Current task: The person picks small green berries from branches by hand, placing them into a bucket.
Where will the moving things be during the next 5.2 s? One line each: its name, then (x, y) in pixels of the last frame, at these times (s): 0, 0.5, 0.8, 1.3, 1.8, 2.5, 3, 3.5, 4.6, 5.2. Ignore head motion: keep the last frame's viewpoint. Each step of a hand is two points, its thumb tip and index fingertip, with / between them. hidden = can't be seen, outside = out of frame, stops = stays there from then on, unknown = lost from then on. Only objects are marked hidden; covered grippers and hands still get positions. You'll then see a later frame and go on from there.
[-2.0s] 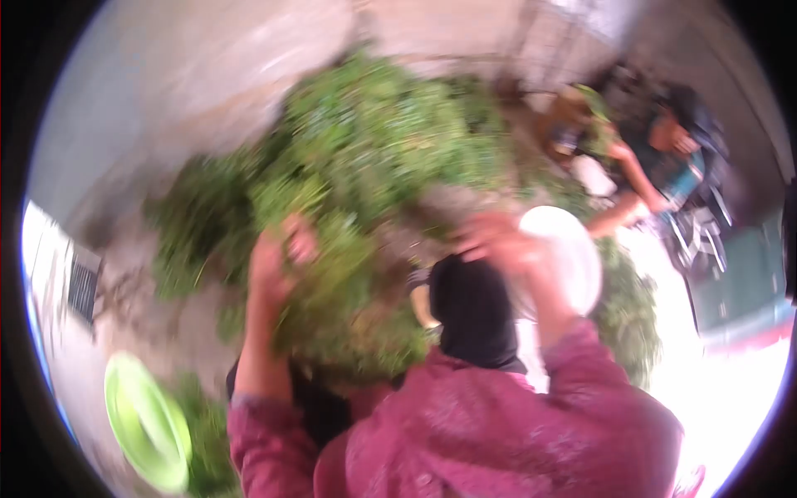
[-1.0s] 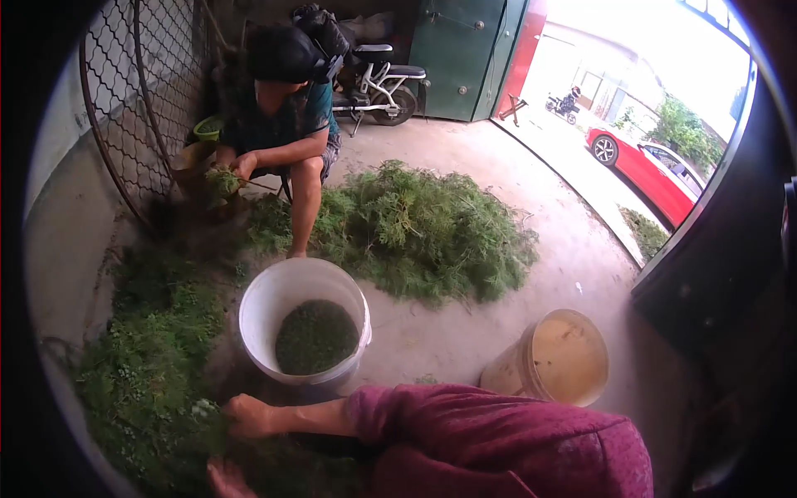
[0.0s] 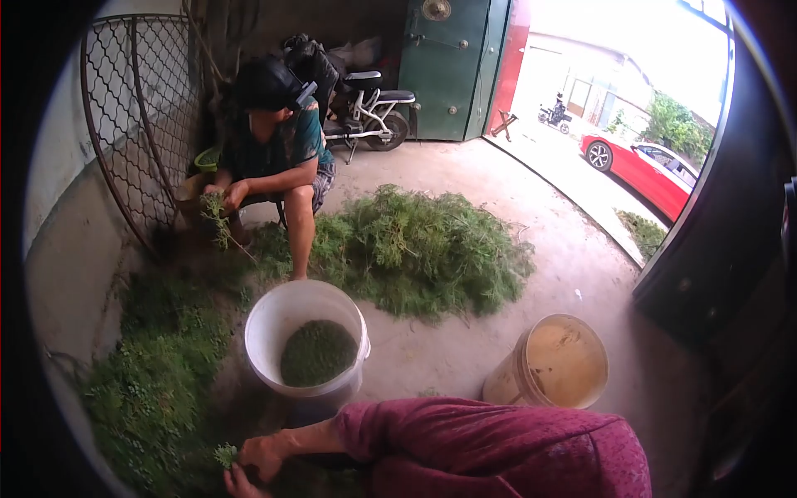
green cypress branch: (229, 461) (240, 465) (237, 467) (242, 487) outside outside outside outside outside outside
handful of small green berries: hidden hidden hidden hidden hidden hidden (198, 493) hidden (187, 469) (199, 497)
left hand: (231, 463)/(231, 460) (233, 467)/(232, 465) (234, 469)/(235, 466) (227, 481)/(230, 477) outside outside outside outside outside outside
right hand: (265, 475)/(257, 469) (242, 444)/(243, 445) (244, 446)/(253, 449) (243, 453)/(238, 448) (217, 482)/(216, 480) outside (190, 493)/(192, 493) outside (176, 467)/(180, 472) outside

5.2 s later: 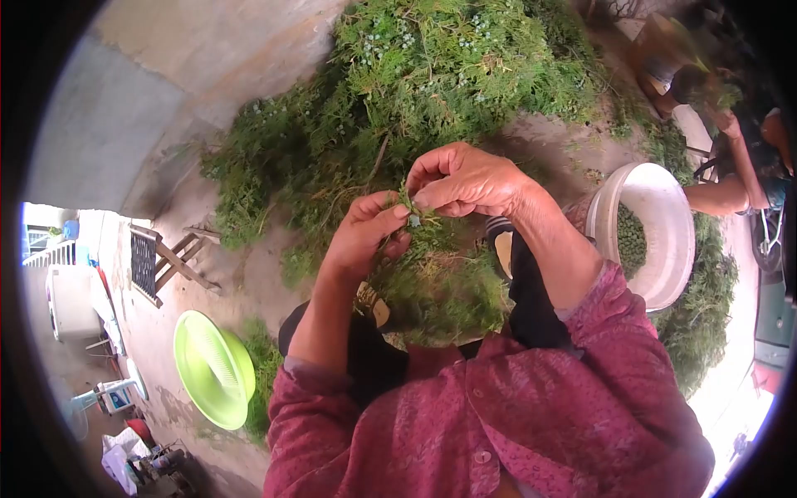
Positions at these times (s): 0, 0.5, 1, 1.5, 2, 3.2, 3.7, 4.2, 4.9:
green cypress branch: (423, 237) (415, 227) (410, 240) (374, 211) (360, 216) (291, 429) stops
green cypress branch: (326, 202) (326, 202) (326, 202) (326, 202) (326, 202) (326, 202) (326, 202) (326, 202) (317, 229)
handful of small green berries: (475, 164) (437, 188) (439, 171) (441, 156) hidden hidden hidden hidden hidden
left hand: (402, 208)/(410, 210) (374, 198)/(376, 208) (377, 198)/(379, 208) (277, 192)/(294, 200) (258, 188)/(274, 195) (291, 201)/(307, 199) (232, 208)/(254, 198) (190, 235)/(203, 221) (174, 265)/(182, 253)
right hand: (419, 204)/(415, 195) (410, 174)/(403, 173) (388, 209)/(395, 199) (424, 139)/(422, 144) (369, 238)/(371, 237) (241, 236)/(245, 248) (646, 212)/(652, 213) (372, 175)/(379, 169) (350, 212)/(353, 202)

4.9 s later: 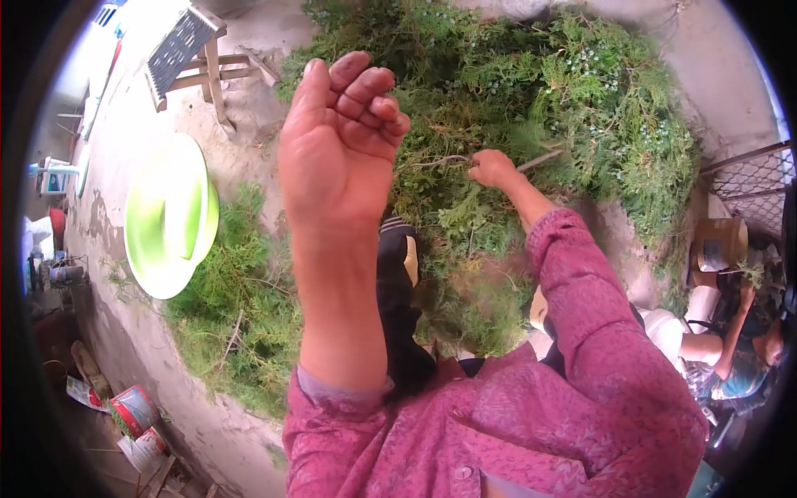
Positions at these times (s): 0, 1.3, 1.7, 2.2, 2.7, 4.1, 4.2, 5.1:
green cypress branch: (430, 162) (530, 113) (672, 104) (686, 215) (672, 226) (627, 239) (639, 241) (639, 234)
left hand: (313, 69)/(355, 65) (459, 62)/(470, 80) (607, 95)/(598, 103) (644, 179)/(637, 189) (635, 193)/(630, 201) (601, 205)/(590, 208) (612, 209)/(597, 210) (607, 218)/(610, 204)
right hand: (472, 174)/(477, 166) (553, 269)/(559, 255) (629, 226)/(612, 211) (654, 219)/(649, 209) (695, 239)/(700, 223) (645, 246)/(634, 244) (681, 216)/(673, 219) (647, 223)/(641, 208)

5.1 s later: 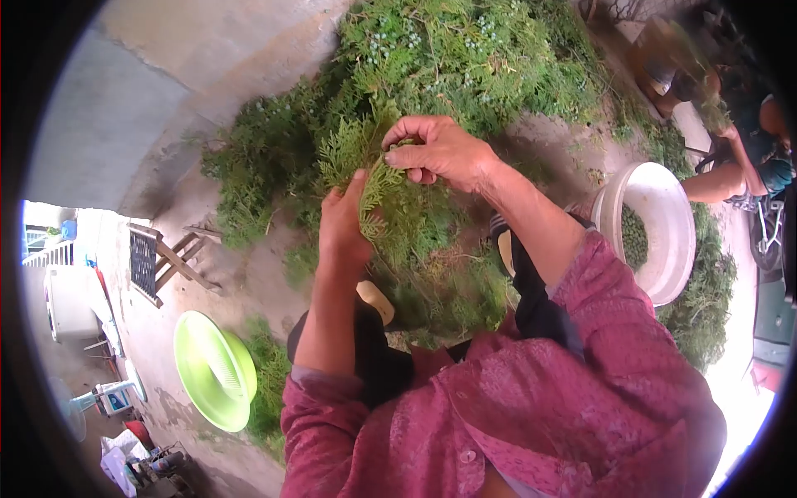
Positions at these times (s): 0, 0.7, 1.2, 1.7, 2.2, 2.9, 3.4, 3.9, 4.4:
green cypress branch: (376, 181) (374, 175) (350, 170) (389, 200) (381, 188) (400, 187) (384, 190) (395, 184) (392, 203)
handful of small green berries: hidden hidden (473, 130) (441, 145) (457, 136) (462, 117) (465, 105) (436, 135) (436, 149)
left hand: (369, 187)/(371, 173) (344, 161)/(351, 160) (328, 161)/(342, 167) (370, 188)/(370, 179) (357, 186)/(365, 177) (378, 176)/(377, 170) (354, 178)/(357, 181) (364, 177)/(367, 188) (375, 185)/(377, 185)
right hand: (389, 160)/(387, 151) (426, 208)/(429, 204) (466, 109)/(460, 118) (428, 127)/(428, 138) (445, 115)/(444, 122) (411, 141)/(418, 133) (466, 92)/(457, 91) (425, 87)/(415, 118) (405, 116)/(402, 132)

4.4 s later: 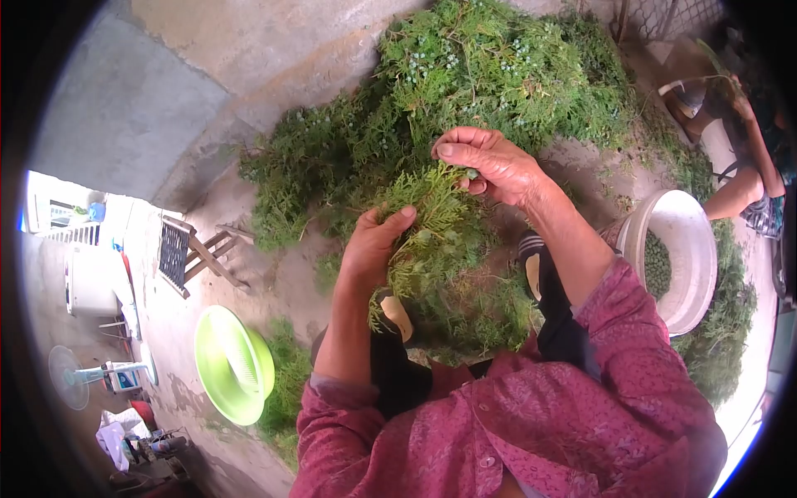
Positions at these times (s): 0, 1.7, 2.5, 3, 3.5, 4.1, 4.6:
green cypress branch: (426, 222) (449, 238) (560, 227) (589, 219) (564, 197) (537, 212) (482, 236)
left hand: (411, 204)/(413, 204) (422, 241)/(432, 250) (562, 233)/(555, 237) (596, 231)/(573, 227) (572, 222)/(539, 199) (540, 207)/(542, 209) (480, 210)/(484, 216)
right hand: (442, 142)/(438, 156) (623, 221)/(614, 200) (587, 232)/(576, 216) (619, 240)/(611, 219) (600, 233)/(591, 217) (585, 215)/(571, 201) (520, 216)/(510, 201)

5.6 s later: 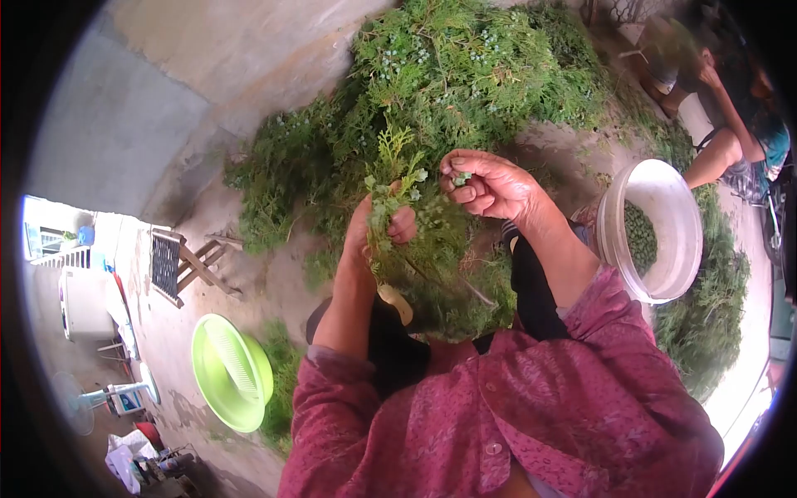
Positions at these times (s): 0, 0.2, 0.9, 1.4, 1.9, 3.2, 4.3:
green cypress branch: (398, 199) (407, 195) (416, 203) (415, 208) (415, 201) (486, 199) (429, 217)
handful of small green berries: (461, 178) (455, 174) (462, 188) (467, 197) hidden (571, 176) hidden
left hand: (378, 186)/(393, 188) (393, 184)/(406, 188) (406, 196)/(411, 204) (397, 194)/(402, 200) (392, 196)/(399, 202) (487, 181)/(488, 181) (422, 195)/(425, 192)
right hand: (458, 156)/(454, 168) (454, 150)/(450, 162) (440, 174)/(449, 181) (449, 183)/(458, 191) (453, 189)/(448, 186) (574, 155)/(559, 161) (442, 193)/(436, 187)

